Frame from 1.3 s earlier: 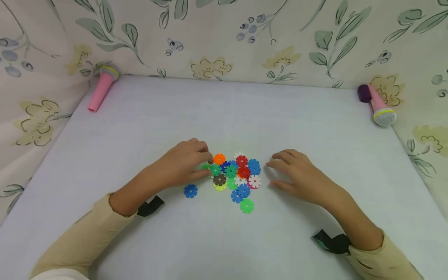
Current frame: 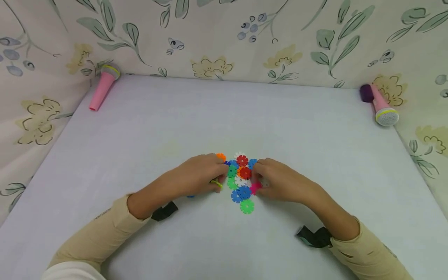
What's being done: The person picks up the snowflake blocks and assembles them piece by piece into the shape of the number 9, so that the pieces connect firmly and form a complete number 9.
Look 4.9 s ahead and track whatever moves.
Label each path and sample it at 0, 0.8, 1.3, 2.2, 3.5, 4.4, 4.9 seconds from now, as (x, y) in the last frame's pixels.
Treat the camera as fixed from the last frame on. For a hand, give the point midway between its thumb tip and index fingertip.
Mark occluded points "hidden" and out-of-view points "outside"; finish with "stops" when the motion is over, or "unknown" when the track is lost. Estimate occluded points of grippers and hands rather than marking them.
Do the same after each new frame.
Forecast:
yellow snowflake block: (217, 184) (235, 160) (236, 161) (222, 151) (217, 142) (218, 145) (231, 157)
pink snowflake block: (256, 187) (247, 164) (247, 163) (233, 149) (228, 141) (230, 144) (235, 146)
dark blue snowflake block: (227, 163) hidden hidden (223, 168) (244, 143) (244, 144) (242, 139)
left hand: (219, 190) (234, 166) (236, 166) (222, 152) (219, 145) (219, 151) (227, 154)
right hand: (256, 191) (247, 164) (246, 162) (226, 163) (241, 147) (239, 146) (241, 139)

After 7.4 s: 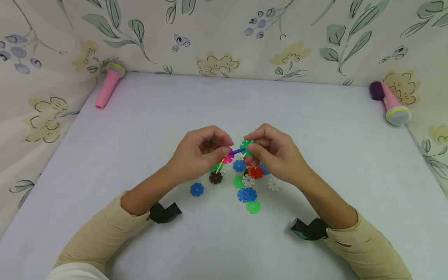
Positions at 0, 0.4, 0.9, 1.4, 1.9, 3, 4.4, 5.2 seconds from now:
yellow snowflake block: (220, 166) (229, 178) (231, 181) (230, 184) (230, 188) (229, 191) (205, 181) (206, 177)
pink snowflake block: (227, 156) (229, 167) (226, 170) (227, 173) (225, 175) (224, 178) (210, 171) (210, 167)
dark blue snowflake block: (237, 152) (238, 158) (232, 159) (231, 162) (230, 164) (230, 168) hidden hidden
teal green snowflake block: (247, 148) (245, 150) (237, 150) (237, 151) (236, 153) (237, 157) (225, 151) (222, 148)
red snowflake block: (256, 172) (256, 172) (255, 171) (255, 164) (251, 148) (246, 155) (239, 154) (235, 145)
brown snowflake block: hidden hidden hidden (247, 172) (247, 172) (247, 172) (249, 172) (250, 146)
left hand: (229, 149) (236, 151) (232, 152) (230, 154) (230, 155) (231, 158) (236, 150) (233, 143)
right hand: (247, 147) (245, 147) (252, 168) (255, 164) (251, 155) (250, 155) (253, 178) (254, 148)

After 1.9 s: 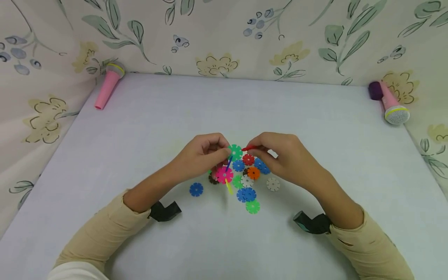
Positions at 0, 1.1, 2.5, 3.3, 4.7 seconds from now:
yellow snowflake block: (229, 187) (227, 190) (204, 180) (205, 176) (209, 183)
pink snowflake block: (224, 175) (223, 178) (209, 171) (209, 167) (212, 175)
teal green snowflake block: (234, 152) (235, 156) (224, 150) (220, 148) (220, 151)
red snowflake block: (249, 148) (245, 155) (238, 153) (234, 144) (232, 149)
brown snowflake block: (246, 172) (246, 172) (248, 172) (249, 146) (243, 151)
left hand: (229, 155) (229, 158) (235, 149) (232, 143) (238, 150)
right hand: (249, 155) (249, 155) (252, 177) (253, 148) (245, 150)

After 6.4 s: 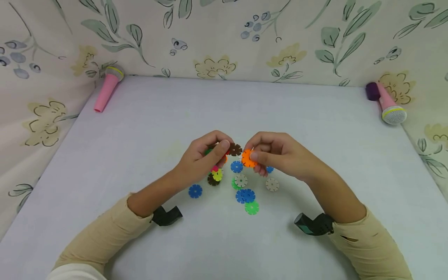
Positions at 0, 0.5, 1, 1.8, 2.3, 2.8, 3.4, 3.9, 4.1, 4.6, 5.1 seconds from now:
yellow snowflake block: (217, 175) (218, 179) (215, 185) (216, 183) (216, 184) (213, 187) (210, 188) (215, 189) (214, 188) (239, 198) (229, 200)
pink snowflake block: (214, 169) (220, 172) hidden hidden hidden (205, 180) (208, 183) (210, 184) (210, 183) (227, 193) (220, 194)
teal green snowflake block: (208, 152) (212, 157) (211, 160) (208, 158) (207, 159) (204, 155) hidden hidden hidden (214, 175) (212, 173)
red snowflake block: (225, 152) hidden hidden (216, 160) (214, 160) (210, 154) (210, 159) (211, 159) (211, 160) (215, 166) (212, 165)
brown snowflake block: (234, 149) (237, 158) (237, 159) (224, 153) (223, 153) (217, 147) (215, 149) (216, 150) (216, 151) hidden hidden
orange snowflake block: (249, 159) (248, 166) (247, 166) (237, 158) (235, 157) (230, 148) (229, 152) (230, 153) (231, 154) (228, 147) (224, 145)
white snowflake block: (241, 180) (241, 180) (241, 180) (240, 180) (250, 157) (249, 147) (244, 150) (243, 150) (244, 151) (235, 143) (230, 141)
left hand: (230, 146) (233, 157) (234, 158) (238, 161) (236, 159) (231, 150) (232, 153) (232, 155) (233, 155) (229, 147) (229, 139)
right hand: (249, 157) (248, 161) (247, 159) (243, 184) (245, 157) (243, 150) (242, 153) (239, 155) (238, 155) (253, 156) (268, 166)

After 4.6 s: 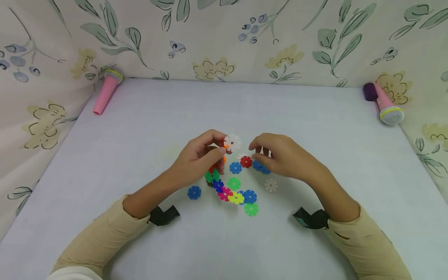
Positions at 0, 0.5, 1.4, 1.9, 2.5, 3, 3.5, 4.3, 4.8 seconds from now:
yellow snowflake block: (237, 198) (227, 201) (228, 189) (237, 183) (230, 161) (228, 175) (229, 179) (225, 180) (228, 183)
pink snowflake block: (225, 194) (218, 194) (220, 185) (228, 181) (223, 177) (219, 175) (219, 178) (217, 179) (219, 182)
dark blue snowflake block: (218, 185) (212, 183) (213, 181) (222, 179) (216, 176) (212, 174) (211, 174) (210, 178) (212, 182)
teal green snowflake block: (212, 176) (210, 173) (205, 164) (209, 168) (206, 159) hidden hidden hidden hidden
brown snowflake block: hidden hidden (211, 158) (209, 154) (207, 148) (200, 151) (199, 150) hidden hidden
orange snowflake block: (226, 148) (222, 145) (221, 153) (223, 155) (218, 147) (208, 147) (207, 148) (209, 153) (214, 158)
white snowflake block: (232, 143) (228, 141) (233, 151) (235, 150) (227, 143) (214, 137) (214, 139) (218, 146) (222, 151)
light blue snowflake block: (265, 168) (267, 165) (247, 156) (243, 154) (240, 142) (229, 138) (227, 140) (232, 148) (234, 153)
light green snowflake block: (251, 209) (251, 209) (251, 209) (251, 209) (251, 209) (251, 209) (250, 209) (250, 153) (250, 153)
left hand: (227, 148) (227, 139) (235, 148) (237, 150) (230, 143) (227, 142) (226, 142) (232, 150) (235, 156)
right hand: (251, 156) (266, 167) (246, 153) (243, 152) (245, 145) (250, 212) (250, 215) (249, 161) (246, 164)

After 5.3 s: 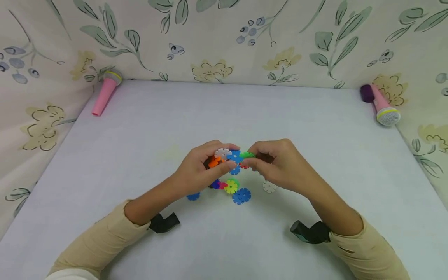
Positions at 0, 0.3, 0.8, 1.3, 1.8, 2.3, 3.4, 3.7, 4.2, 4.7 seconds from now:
yellow snowflake block: (231, 187) (232, 184) (233, 180) (225, 187) (225, 184) (226, 187) (228, 179) (226, 180) (223, 173) (225, 177)
pink snowflake block: (223, 185) (223, 183) (225, 180) (216, 187) (216, 184) (218, 186) (219, 180) stops
dark blue snowflake block: (215, 184) (216, 183) (217, 180) (209, 185) (209, 182) (211, 184) (210, 179) (208, 180) (205, 174) (207, 178)
white snowflake block: (223, 153) (220, 154) (205, 150) (207, 149) hidden hidden (190, 151) (189, 150) hidden hidden
light blue snowflake block: (234, 157) (232, 154) (218, 147) (218, 148) (215, 146) (217, 152) (199, 146) (197, 147) (195, 144) (199, 149)
light green snowflake block: (247, 155) (245, 154) (228, 142) (229, 144) (228, 143) (231, 150) (210, 138) (208, 139) (204, 136) (209, 140)
red snowflake block: (244, 162) (244, 162) (244, 162) (244, 154) (245, 148) (244, 154) (223, 142) (221, 143) (218, 138) (222, 142)
orange snowflake block: (220, 161) (220, 161) (220, 161) (220, 161) (220, 161) (220, 161) (220, 161) (221, 162) (237, 141) (235, 144)
left hand: (235, 159) (232, 157) (223, 145) (229, 145) (229, 144) (232, 152) (217, 140) (219, 144) (218, 141) (221, 145)
right hand: (245, 167) (241, 163) (244, 165) (246, 156) (247, 146) (244, 152) (218, 162) (217, 159) (237, 142) (236, 146)

